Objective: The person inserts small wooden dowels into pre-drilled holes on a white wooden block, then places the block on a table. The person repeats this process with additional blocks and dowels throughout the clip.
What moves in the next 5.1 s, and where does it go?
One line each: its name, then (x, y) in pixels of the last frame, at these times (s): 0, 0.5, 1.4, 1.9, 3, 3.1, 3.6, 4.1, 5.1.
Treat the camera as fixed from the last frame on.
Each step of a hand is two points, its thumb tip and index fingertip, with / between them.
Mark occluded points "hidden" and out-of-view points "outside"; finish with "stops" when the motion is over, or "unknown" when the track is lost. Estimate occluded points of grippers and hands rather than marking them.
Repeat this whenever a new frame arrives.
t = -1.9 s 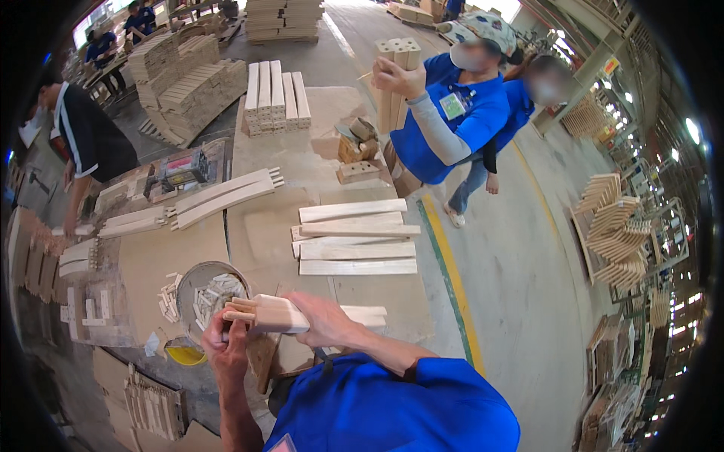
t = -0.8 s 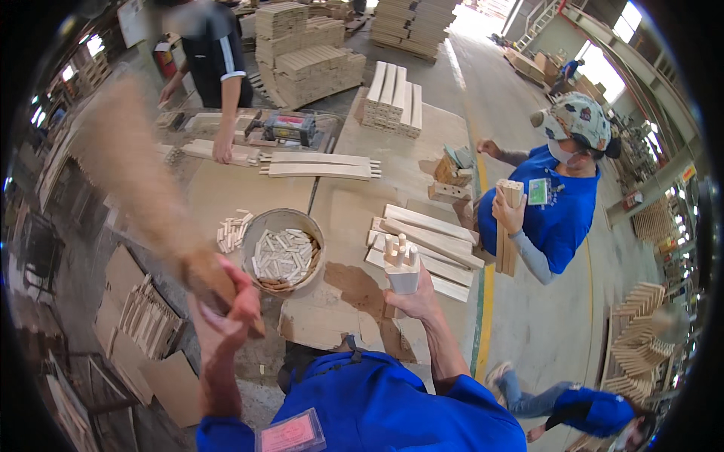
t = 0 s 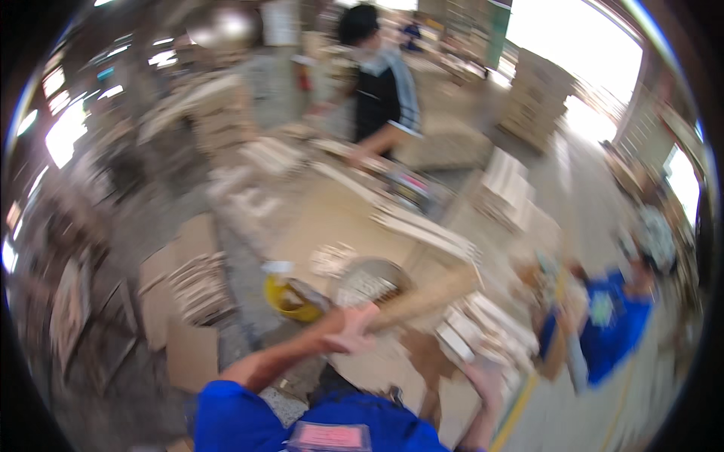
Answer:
brown wooden mallet stick: (416, 302) (358, 351) (370, 350) stops
pair of white wooden blocks: (466, 345) (461, 331) (463, 346) (490, 360) (432, 352) (435, 356) (434, 333) (427, 335) (437, 341)
small wooden dowel: hidden hidden hidden hidden (426, 320) hidden hidden hidden (430, 303)
left hand: (367, 341)/(369, 321) (414, 377)/(419, 344) (388, 287)/(389, 278) (399, 300)/(396, 297) (416, 325)/(425, 314) (413, 338)/(425, 324) (416, 325)/(413, 319) (406, 327)/(404, 326) (371, 291)/(373, 290)
right hand: (454, 363)/(471, 338) (442, 368)/(460, 348) (451, 365)/(461, 334) (513, 356)/(494, 338) (424, 366)/(425, 334) (426, 370)/(425, 338) (428, 363)/(423, 339) (414, 372)/(410, 347) (421, 357)/(429, 331)

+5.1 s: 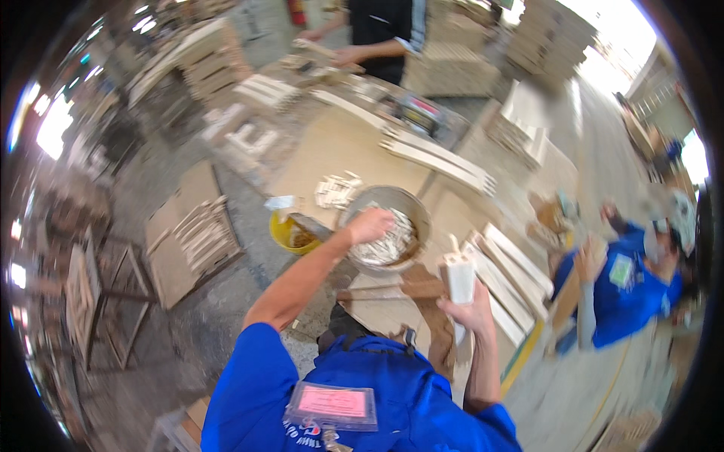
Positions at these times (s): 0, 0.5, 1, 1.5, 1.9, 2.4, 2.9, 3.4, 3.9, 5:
pair of white wooden blocks: (459, 287) (453, 294) (442, 298) (454, 290) (443, 298) (426, 311) (422, 309) (465, 314) (460, 296) (442, 273)
small wooden dowel: (454, 243) (447, 255) (429, 264) (446, 251) (435, 260) hidden hidden hidden hidden hidden
small wooden dowel: hidden hidden hidden hidden (417, 227) (406, 285) hidden hidden hidden hidden
left hand: (389, 227)/(390, 226) (424, 253)/(426, 249) (418, 270)/(427, 266) (397, 232)/(403, 231) (410, 233)/(418, 227) (404, 279)/(409, 277) (408, 276)/(413, 272) (396, 238)/(399, 235) (404, 224)/(408, 219) (422, 243)/(424, 235)
right hand: (442, 304)/(451, 275) (437, 311)/(442, 279) (433, 311)/(443, 282) (441, 306)/(455, 283) (433, 318)/(446, 293) (420, 329)/(427, 300) (416, 321)/(425, 296) (452, 328)/(455, 301) (449, 309)/(452, 287) (437, 286)/(439, 264)

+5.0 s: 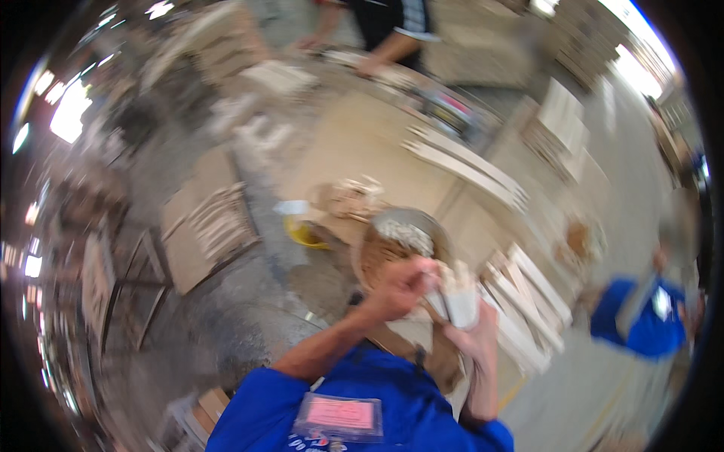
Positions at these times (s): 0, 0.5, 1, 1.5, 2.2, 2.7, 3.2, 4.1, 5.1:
brown wooden mallet stick: (394, 342) (394, 342) (417, 334) (481, 347) (374, 201) (362, 308) (418, 315) (466, 317) (466, 317)
pair of white wooden blocks: (457, 305) (510, 322) (507, 362) (495, 353) (505, 235) (463, 206) (469, 205) stops
pair of white wooden blocks: (511, 337) (511, 337) (511, 337) (511, 337) (511, 337) (511, 337) (495, 346) (470, 355) (466, 342)
left hand: (439, 281)/(442, 271) (438, 308)/(437, 291) (390, 341)/(391, 322) (385, 332)/(395, 307) (346, 267)/(340, 252) (326, 337)/(332, 320) (378, 339)/(373, 317) (422, 355)/(422, 342) (425, 256)/(430, 248)
right hand: (449, 324)/(455, 299) (478, 331)/(505, 304) (496, 361)/(525, 342) (476, 364)/(496, 342) (479, 226)/(486, 198) (469, 219)/(482, 192) (478, 347)/(489, 321) (449, 353)/(467, 331) (452, 337)/(467, 307)

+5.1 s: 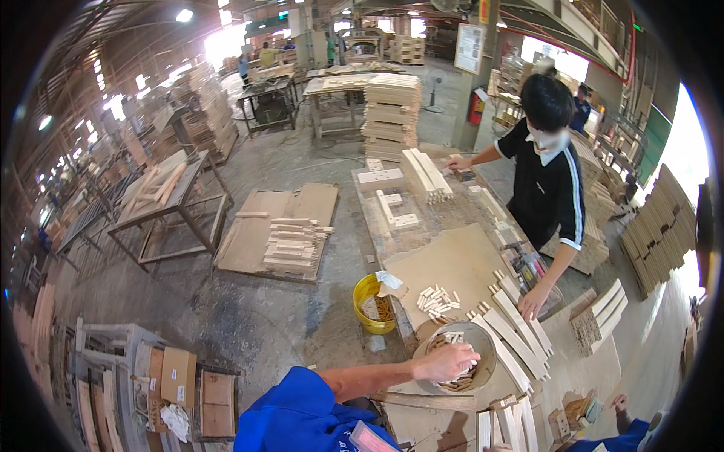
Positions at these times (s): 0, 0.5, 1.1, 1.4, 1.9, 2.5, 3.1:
pair of white wooden blocks: (466, 450) (476, 435) (463, 439) (456, 434) (474, 436) (458, 435) (465, 429)
small wooden dowel: hidden (482, 406) (468, 415) (464, 411) (481, 419) (463, 417) (464, 410)
left hand: (476, 365)/(481, 362) (480, 400)/(486, 399) (456, 414)/(469, 415) (462, 406)/(470, 407) (456, 366)/(457, 365) (466, 408)/(469, 406) (472, 407)/(474, 404)
right hand: (455, 434)/(475, 420) (449, 441)/(473, 422) (436, 442)/(458, 424) (432, 440)/(451, 424) (446, 439)/(468, 430) (433, 438)/(457, 426) (442, 430)/(467, 418)

